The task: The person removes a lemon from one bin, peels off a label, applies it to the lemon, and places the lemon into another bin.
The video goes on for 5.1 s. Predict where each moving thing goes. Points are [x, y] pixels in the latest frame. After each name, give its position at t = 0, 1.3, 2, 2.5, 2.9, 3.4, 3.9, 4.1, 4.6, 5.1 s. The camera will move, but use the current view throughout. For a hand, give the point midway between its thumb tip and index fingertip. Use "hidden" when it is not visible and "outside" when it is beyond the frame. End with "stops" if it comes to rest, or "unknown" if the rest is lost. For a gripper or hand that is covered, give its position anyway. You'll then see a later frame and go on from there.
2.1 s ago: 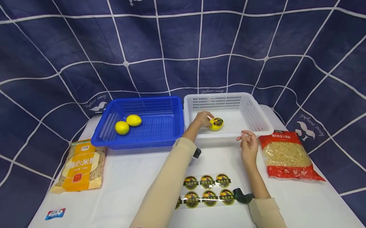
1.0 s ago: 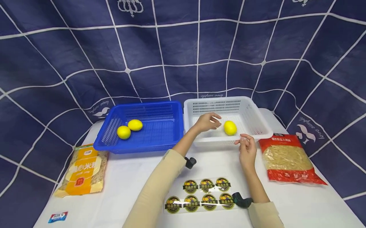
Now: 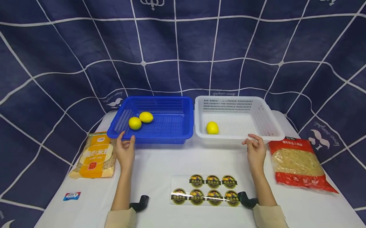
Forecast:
yellow lemon: [146, 117] [146, 117] [146, 117] [145, 117] [145, 119] [146, 120] [146, 116] [146, 111] [158, 101] [196, 131]
right hand: [248, 137] [145, 83] [138, 107] [139, 115] [140, 119] [141, 121] [141, 117] [141, 111] [153, 100] [192, 133]

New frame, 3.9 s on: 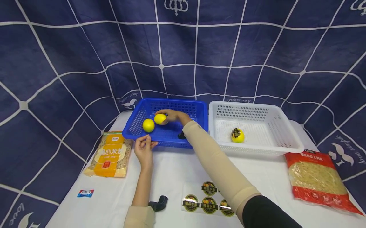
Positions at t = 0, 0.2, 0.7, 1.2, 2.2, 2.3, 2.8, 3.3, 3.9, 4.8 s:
yellow lemon: [161, 118] [161, 113] [178, 105] [217, 139] [226, 167] stops
clear sheet of round labels: [211, 198] [211, 198] [211, 198] [211, 198] [211, 198] [211, 198] [211, 198] [211, 198] [211, 198] [220, 195]
left hand: [145, 137] [145, 137] [146, 137] [146, 137] [146, 136] [146, 136] [147, 135] [159, 144] [199, 182] [199, 188]
right hand: [156, 119] [156, 113] [173, 104] [212, 140] [221, 168] [221, 169] [221, 168] [221, 167] [222, 169] [237, 182]

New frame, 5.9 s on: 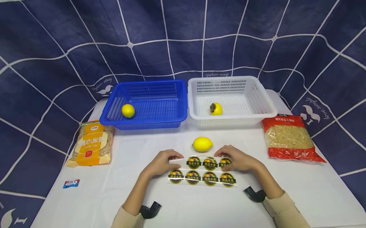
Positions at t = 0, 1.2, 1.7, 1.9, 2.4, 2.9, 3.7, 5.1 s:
clear sheet of round labels: [202, 171] [201, 172] [202, 173] [202, 173] [202, 174] [202, 175] [197, 177] [197, 179]
round black and gold label: [194, 163] [194, 163] [195, 163] [196, 164] [196, 165] [196, 165] [198, 155] [202, 146]
left hand: [179, 164] [183, 160] [185, 160] [186, 161] [186, 161] [185, 161] [179, 165] [193, 144]
right hand: [217, 165] [201, 159] [195, 158] [195, 159] [196, 162] [196, 162] [201, 154] [203, 143]

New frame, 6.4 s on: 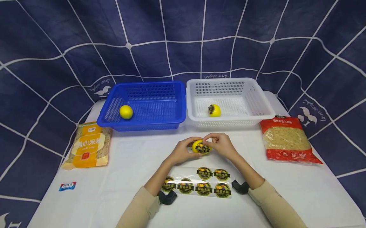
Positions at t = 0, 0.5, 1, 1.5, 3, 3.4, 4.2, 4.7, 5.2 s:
left hand: [201, 149] [201, 149] [200, 149] [198, 143] [197, 141] [198, 144] stops

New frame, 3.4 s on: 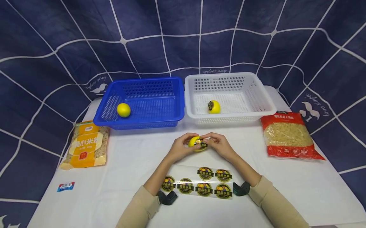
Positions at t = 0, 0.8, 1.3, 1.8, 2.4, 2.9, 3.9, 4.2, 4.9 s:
right hand: [201, 140] [200, 143] [199, 143] [199, 143] [201, 140] [201, 140] [212, 128] [232, 117] [243, 112]

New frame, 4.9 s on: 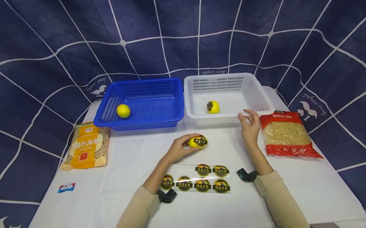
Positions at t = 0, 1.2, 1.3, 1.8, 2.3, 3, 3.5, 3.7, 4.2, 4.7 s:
yellow lemon: [197, 142] [221, 77] [220, 80] [210, 90] [208, 94] [210, 96] stops
round black and gold label: [200, 141] [223, 75] [223, 77] [213, 88] [211, 93] [212, 94] stops
left hand: [196, 144] [220, 75] [219, 78] [210, 88] [208, 93] [206, 94] [204, 92] [203, 91] [145, 97] [97, 127]
right hand: [242, 112] [241, 114] [241, 114] [240, 114] [240, 114] [240, 115] [239, 115] [239, 115] [239, 115] [209, 113]

